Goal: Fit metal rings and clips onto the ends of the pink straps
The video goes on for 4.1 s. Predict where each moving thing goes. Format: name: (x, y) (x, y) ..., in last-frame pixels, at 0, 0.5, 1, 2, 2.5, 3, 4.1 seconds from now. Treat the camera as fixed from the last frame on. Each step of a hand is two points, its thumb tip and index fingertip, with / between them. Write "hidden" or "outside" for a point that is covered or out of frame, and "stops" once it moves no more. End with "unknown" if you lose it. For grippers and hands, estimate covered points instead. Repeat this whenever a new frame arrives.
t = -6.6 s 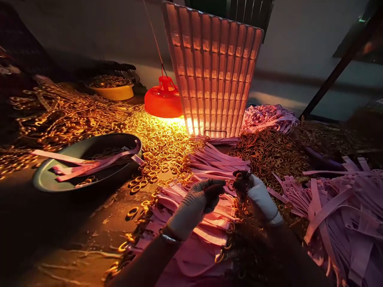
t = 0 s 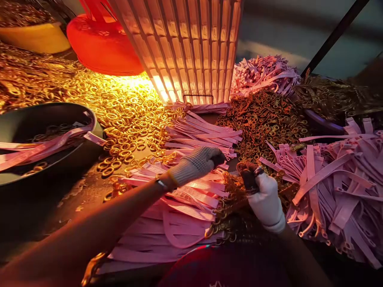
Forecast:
pink strap: hidden hidden hidden (187, 162) (198, 176) hidden hidden
gold metal clip: (242, 167) (250, 171) (248, 171) (211, 176) (231, 183) hidden hidden
right hand: (244, 178)/(240, 175) (253, 179)/(247, 174) (252, 182)/(244, 171) (225, 184)/(219, 184) (232, 191)/(228, 190) (282, 177)/(278, 182) (226, 199)/(217, 176)

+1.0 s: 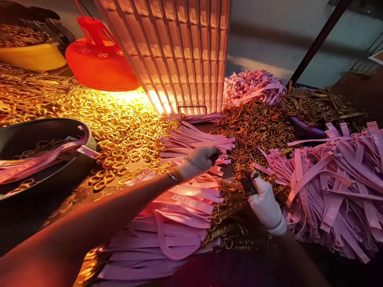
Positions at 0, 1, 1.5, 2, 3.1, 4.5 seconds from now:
pink strap: hidden (182, 170) (193, 183) hidden hidden hidden
gold metal clip: (241, 175) (205, 183) (225, 188) hidden hidden hidden
gold metal clip: hidden hidden hidden hidden (217, 186) (232, 172)
left hand: (215, 156)/(218, 158) (201, 182)/(199, 191) unknown
right hand: (245, 186)/(237, 175) (219, 189)/(214, 190) (227, 196)/(223, 195) (274, 180)/(271, 185) (220, 204)/(211, 182) (240, 183)/(230, 172)

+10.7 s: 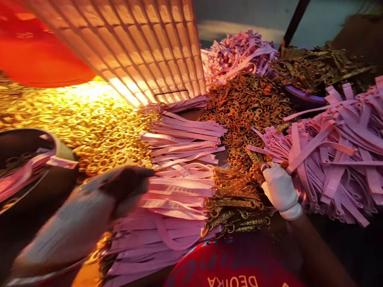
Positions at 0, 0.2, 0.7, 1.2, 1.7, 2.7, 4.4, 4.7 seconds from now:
gold metal clip: (257, 161) (257, 161) (248, 165) (211, 176) (227, 167) (201, 167) hidden hidden
left hand: (145, 168)/(159, 173) (173, 159)/(193, 170) (200, 178)/(195, 179) (206, 173)/(201, 177) (213, 140)/(216, 140) (194, 176)/(194, 181) (185, 170)/(195, 166) (189, 170)/(190, 165)
right hand: (267, 176)/(261, 175) (270, 177)/(264, 178) (250, 176)/(245, 166) (224, 190)/(219, 183) (235, 176)/(228, 172) (210, 170)/(209, 167) (264, 176)/(261, 175) unknown

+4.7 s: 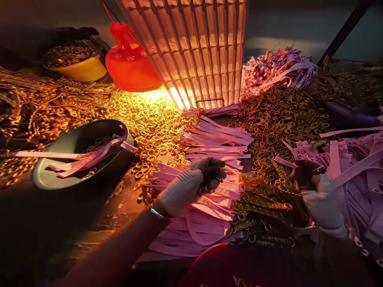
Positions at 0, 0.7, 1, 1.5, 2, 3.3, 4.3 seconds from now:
bunch of gold metal rings: (209, 183) hidden hidden hidden hidden hidden (203, 178)
gold metal clip: hidden (263, 172) (245, 172) (240, 179) (258, 162) (234, 175) hidden
left hand: (224, 169)/(223, 165) (228, 173)/(233, 162) (242, 178)/(240, 178) (235, 179)/(231, 189) (244, 150)/(242, 153) (223, 180)/(228, 185) (211, 153)/(222, 163)

